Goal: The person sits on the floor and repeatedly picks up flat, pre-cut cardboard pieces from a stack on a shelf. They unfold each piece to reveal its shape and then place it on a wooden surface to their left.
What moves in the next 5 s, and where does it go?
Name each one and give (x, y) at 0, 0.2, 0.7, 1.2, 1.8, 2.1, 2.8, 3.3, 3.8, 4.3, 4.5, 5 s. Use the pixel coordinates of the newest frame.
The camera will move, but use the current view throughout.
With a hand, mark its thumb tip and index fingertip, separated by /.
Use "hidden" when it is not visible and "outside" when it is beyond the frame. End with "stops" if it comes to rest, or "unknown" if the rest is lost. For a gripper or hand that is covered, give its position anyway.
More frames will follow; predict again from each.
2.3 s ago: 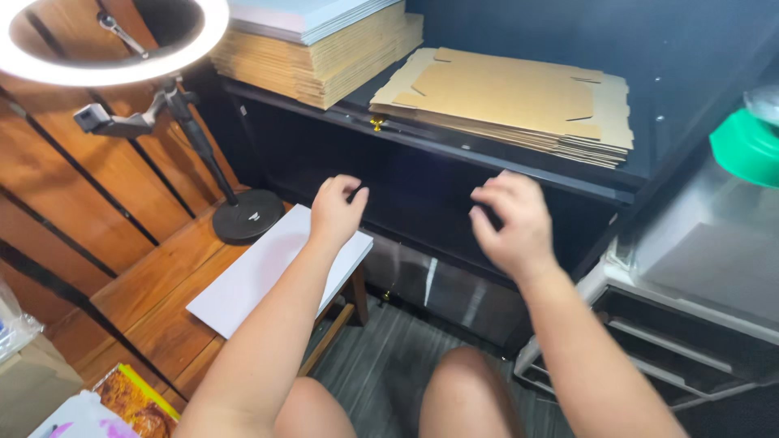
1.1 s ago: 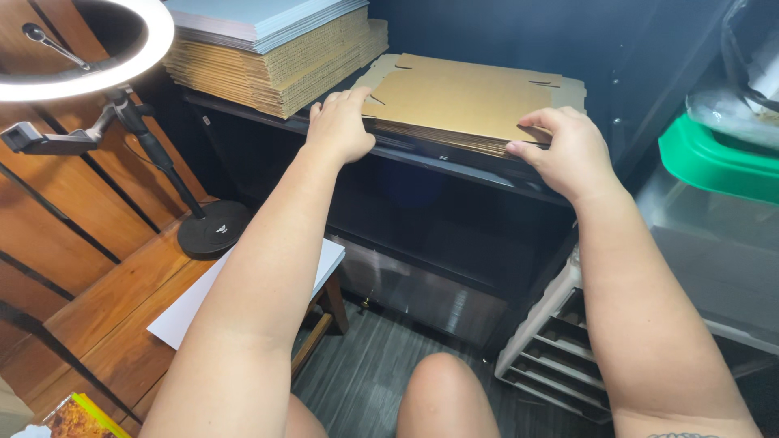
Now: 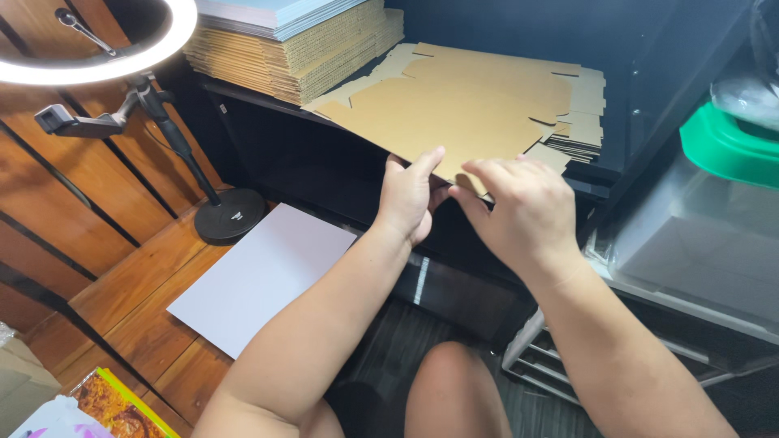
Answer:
flat brown cardboard box blank: (438, 122) (427, 131) (388, 209) (303, 280) (303, 274) (307, 274) (259, 274) (262, 281) (256, 274) (246, 268) stops
left hand: (441, 154)/(420, 150) (439, 168)/(420, 153) (357, 247)/(353, 209) (269, 328)/(268, 293) (305, 343)/(252, 280) (312, 354)/(270, 285) (230, 300)/(243, 306) (207, 329)/(205, 326) (202, 335)/(184, 323) (212, 323)/(188, 330) (204, 336)/(192, 346) (248, 324)/(244, 320)
right hand: (460, 198)/(468, 176) (452, 225)/(462, 188) (521, 229)/(504, 199) (392, 294)/(381, 290) (359, 302)/(353, 298) (354, 299)/(345, 294) (355, 290)/(352, 261) (368, 297)/(379, 277) (370, 280)/(374, 256) (354, 264)/(359, 242) (355, 271)/(359, 251) (367, 267)/(371, 253)

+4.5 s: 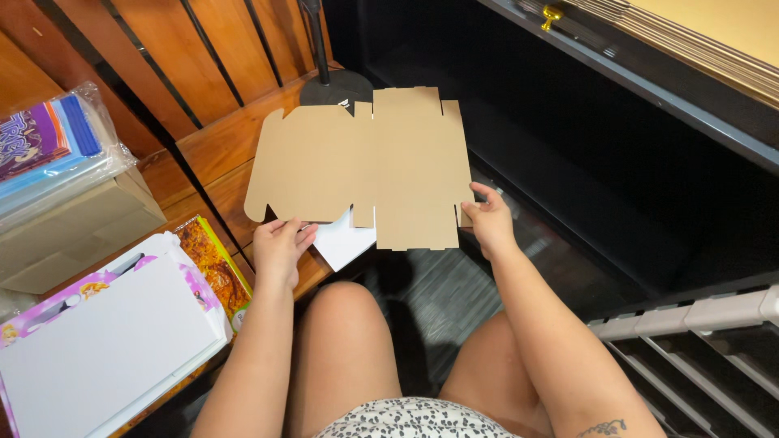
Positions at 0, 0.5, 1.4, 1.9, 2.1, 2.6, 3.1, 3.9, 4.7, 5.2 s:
flat brown cardboard box blank: (718, 24) (718, 24) (718, 24) (718, 24) (735, 9) (732, 10) (732, 11) (738, 10) (759, 2) (763, 2)
left hand: (301, 218)/(285, 222) (347, 223)/(345, 217) outside outside outside (660, 35)/outside (658, 24)/outside (674, 34)/(679, 29) (678, 16)/outside (670, 22)/outside
right hand: (463, 203)/(472, 182) (480, 203)/(489, 189) outside outside outside outside outside outside outside outside

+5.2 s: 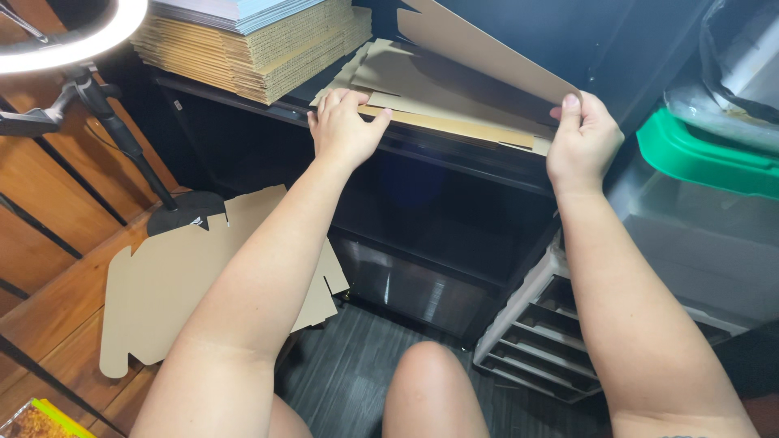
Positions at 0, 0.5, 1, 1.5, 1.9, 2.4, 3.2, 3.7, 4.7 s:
flat brown cardboard box blank: (463, 83) (452, 87) (451, 80) (415, 107) (397, 115) (399, 133) (329, 216) (279, 314) (238, 286)
left hand: (392, 114)/(368, 104) (370, 102)/(371, 105) (364, 84)/(365, 95) (307, 115)/(313, 113) (374, 158)/(376, 151) (348, 148)/(354, 150) (236, 221)/(247, 205) (196, 302)/(206, 284) (182, 307)/(186, 309)
right hand: (578, 98)/(559, 104) (525, 118)/(518, 105) (525, 118)/(522, 105) (486, 146)/(482, 144) (447, 165)/(440, 163) (386, 225)/(391, 202) (472, 173)/(468, 160) (333, 262)/(325, 253) (305, 276)/(318, 253)

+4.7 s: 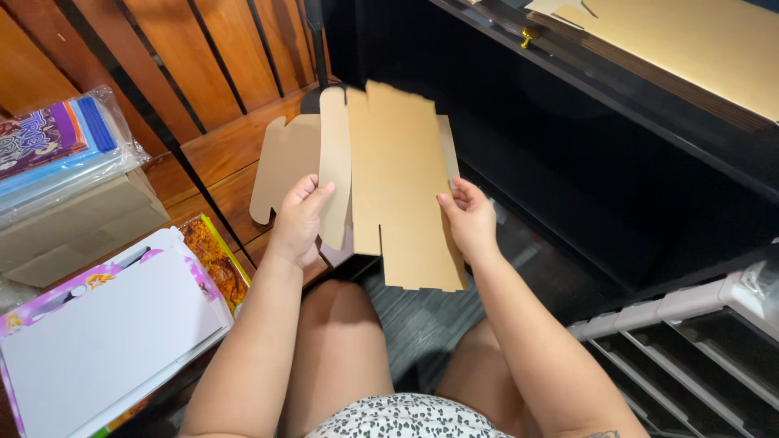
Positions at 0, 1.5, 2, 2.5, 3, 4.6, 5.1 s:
flat brown cardboard box blank: (380, 185) (372, 157) (363, 168) (364, 169) (363, 169) (370, 164) (370, 164)
left hand: (333, 186)/(334, 188) (278, 141)/(275, 138) (280, 183)/(261, 173) (281, 183)/(260, 176) (281, 184)/(258, 178) (378, 204)/(371, 198) (378, 205)/(370, 199)
right hand: (438, 199)/(455, 181) (475, 184)/(483, 173) (458, 208)/(465, 199) stops

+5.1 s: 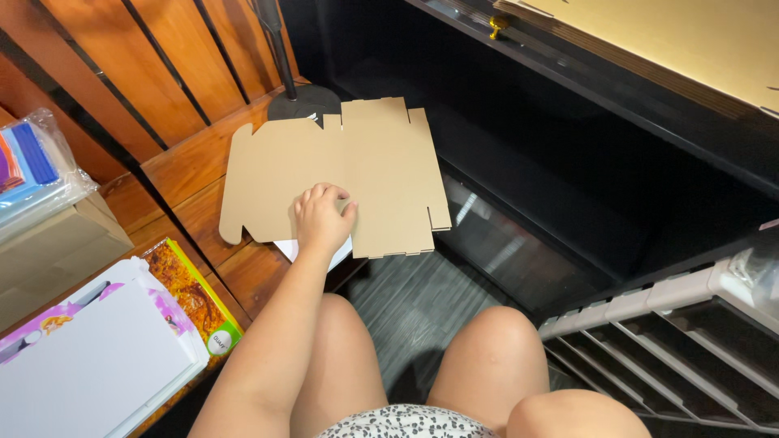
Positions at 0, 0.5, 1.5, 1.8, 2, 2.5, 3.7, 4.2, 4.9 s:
flat brown cardboard box blank: (669, 34) (669, 34) (669, 34) (669, 34) outside outside (429, 181) (392, 196) (375, 178)
left hand: (354, 213)/(346, 207) (350, 210)/(346, 198) (613, 31)/(597, 72) (618, 26)/(601, 64) (617, 32)/(607, 55) (631, 62)/(584, 54) (348, 172)/(347, 141) (349, 179)/(336, 150) (413, 212)/(417, 176)

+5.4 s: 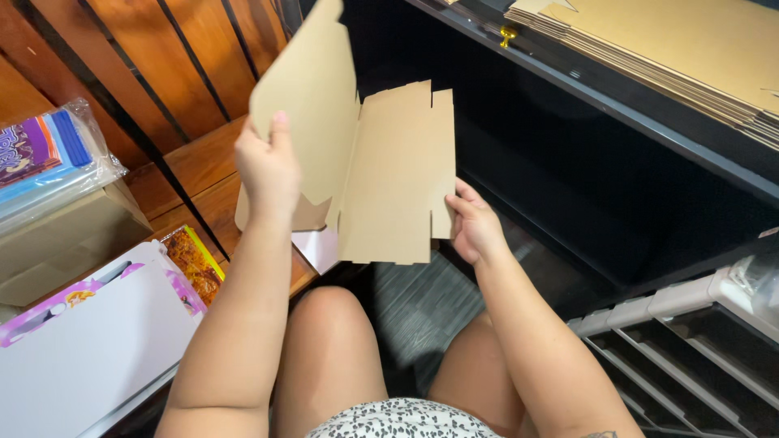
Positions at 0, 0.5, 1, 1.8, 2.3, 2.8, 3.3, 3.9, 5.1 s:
flat brown cardboard box blank: (355, 158) (352, 173) (349, 176) (349, 174) (349, 174) (348, 174) (349, 173) (364, 164) (364, 164)
left hand: (283, 120)/(275, 111) (257, 182)/(216, 164) (257, 207)/(229, 193) (260, 214)/(233, 200) (265, 212)/(232, 200) (260, 214)/(230, 204) (259, 209)/(218, 204) (341, 115)/(324, 94) outside/(549, 0)
right hand: (446, 197)/(445, 176) (454, 199)/(457, 183) (448, 223)/(460, 205) (443, 220)/(453, 205) (443, 219)/(454, 205) (448, 221)/(454, 207) (444, 220)/(454, 207) (517, 189)/(521, 175) (710, 102)/(749, 90)

